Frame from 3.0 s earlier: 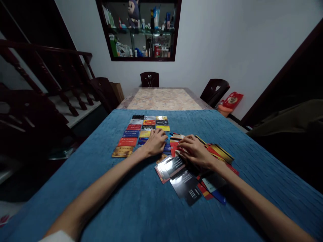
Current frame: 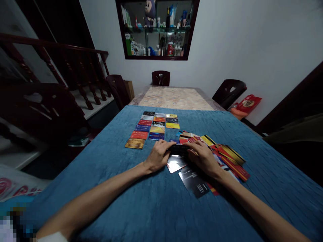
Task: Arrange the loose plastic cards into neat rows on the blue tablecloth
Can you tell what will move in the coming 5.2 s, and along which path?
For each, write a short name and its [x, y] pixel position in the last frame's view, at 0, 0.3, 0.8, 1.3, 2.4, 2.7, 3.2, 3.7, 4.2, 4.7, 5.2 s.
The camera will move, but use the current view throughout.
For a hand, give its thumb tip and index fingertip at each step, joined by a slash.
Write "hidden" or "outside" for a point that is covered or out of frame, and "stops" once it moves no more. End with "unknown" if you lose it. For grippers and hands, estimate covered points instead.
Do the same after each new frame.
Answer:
black card with white lettering: [179, 150] [179, 149] [178, 147] [174, 138] [155, 112] [152, 110] stops
left hand: [169, 151]/[177, 144] [168, 150]/[176, 143] [168, 148]/[175, 141] [166, 142]/[173, 132] [149, 117]/[154, 111] [146, 115]/[151, 111] [145, 114]/[148, 112] [144, 115]/[148, 114] [143, 115]/[148, 115] [144, 115]/[148, 114] [144, 112]/[145, 112]
right hand: [190, 150]/[181, 144] [186, 152]/[181, 143] [185, 151]/[180, 139] [182, 144]/[177, 131] [160, 118]/[158, 112] [157, 116]/[154, 111] [155, 115]/[152, 111] [154, 116]/[152, 113] [154, 116]/[152, 114] [155, 115]/[152, 113] [157, 111]/[156, 113]

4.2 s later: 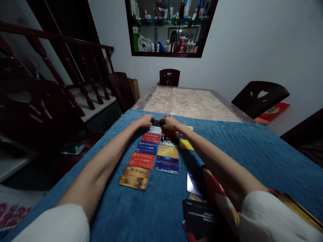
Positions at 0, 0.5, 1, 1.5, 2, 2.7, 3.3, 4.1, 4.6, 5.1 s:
dark red card: hidden hidden hidden hidden hidden hidden [223, 170] [230, 177] [228, 171] [228, 177]
left hand: [149, 124]/[154, 123] [149, 124]/[155, 122] [149, 120]/[151, 120] [161, 132]/[163, 134] [184, 164]/[189, 164] [219, 180]/[225, 177] [216, 181]/[222, 175] [215, 176]/[223, 172] [221, 180]/[225, 177] [209, 176]/[217, 179]
right hand: [163, 126]/[159, 122] [164, 126]/[159, 122] [168, 121]/[165, 123] [176, 133]/[171, 132] [201, 157]/[195, 155] [226, 189]/[229, 179] [234, 188]/[225, 181] [248, 180]/[238, 178] [243, 174]/[237, 172] [249, 176]/[240, 166]

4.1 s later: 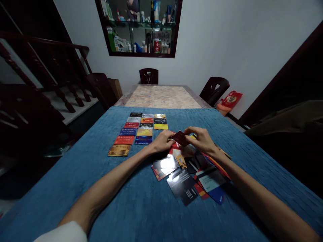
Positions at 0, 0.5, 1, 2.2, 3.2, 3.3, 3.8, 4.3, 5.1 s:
dark red card: [180, 138] [179, 135] [179, 138] [174, 136] [165, 130] [161, 128] [138, 121] [129, 122] [128, 126]
left hand: [173, 141]/[178, 138] [176, 142]/[179, 140] [169, 142]/[174, 143] [166, 133]/[170, 134] [160, 133]/[164, 124] [156, 133]/[161, 123] [134, 126]/[140, 117] [125, 126]/[130, 119] [126, 128]/[130, 127]
right hand: [186, 136]/[183, 137] [184, 134]/[183, 134] [186, 134]/[183, 130] [181, 141]/[177, 132] [175, 136]/[173, 126] [171, 134]/[169, 124] [147, 126]/[145, 118] [136, 126]/[136, 120] [135, 128]/[136, 127]

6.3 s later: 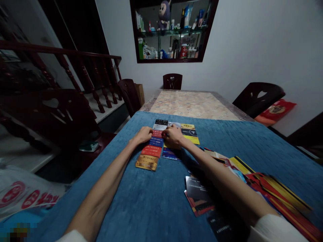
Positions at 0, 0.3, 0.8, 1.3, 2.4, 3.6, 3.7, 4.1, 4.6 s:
silver-gray card: [286, 241] [286, 241] [286, 241] [286, 241] [251, 193] [252, 184] [252, 184] [253, 179] [258, 177]
bright blue card: outside outside outside outside [261, 208] [264, 194] stops
left hand: [151, 134]/[154, 135] [150, 133]/[154, 134] [155, 130]/[157, 130] [193, 151]/[198, 152] [254, 213]/[257, 196] [235, 185]/[234, 185] unknown
right hand: [163, 136]/[162, 136] [164, 136]/[163, 135] [185, 134]/[181, 132] [226, 154]/[220, 150] [248, 177]/[238, 170] [245, 190]/[239, 173] [242, 191]/[238, 174] [260, 181]/[250, 177] [260, 178]/[255, 176]

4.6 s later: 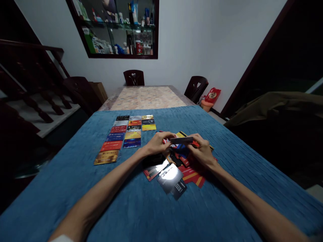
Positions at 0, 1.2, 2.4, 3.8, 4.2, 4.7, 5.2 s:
silver-gray card: [181, 141] [177, 140] [167, 139] [122, 121] [121, 122] [121, 124] [121, 125]
left hand: [170, 143]/[177, 139] [169, 140]/[173, 138] [158, 143]/[164, 133] [116, 125]/[121, 123] [115, 126]/[119, 124] stops
right hand: [187, 142]/[185, 142] [184, 143]/[180, 134] [172, 144]/[171, 133] [129, 123]/[128, 122] [128, 123]/[126, 123] [128, 126]/[127, 126] [128, 127]/[127, 126]

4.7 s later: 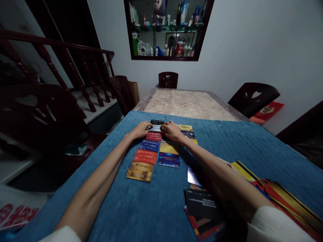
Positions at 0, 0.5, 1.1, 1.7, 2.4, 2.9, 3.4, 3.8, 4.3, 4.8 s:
bright blue card: [281, 215] [281, 215] [281, 215] [281, 215] [281, 215] [281, 215] [281, 215] [281, 215] [281, 215] [288, 218]
left hand: [149, 131]/[153, 129] [150, 130]/[153, 129] [149, 130]/[152, 128] [147, 134]/[144, 135] [147, 133]/[146, 134] [149, 126]/[146, 128] [169, 128]/[169, 130] [204, 153]/[203, 155] [272, 218]/[250, 194] [264, 216]/[246, 190]
right hand: [162, 132]/[160, 130] [162, 132]/[161, 131] [162, 132]/[160, 131] [159, 138]/[161, 135] [158, 139]/[161, 135] [181, 138]/[181, 137] [222, 155]/[219, 155] [253, 173]/[241, 171] [265, 195]/[244, 182] [258, 200]/[241, 183]

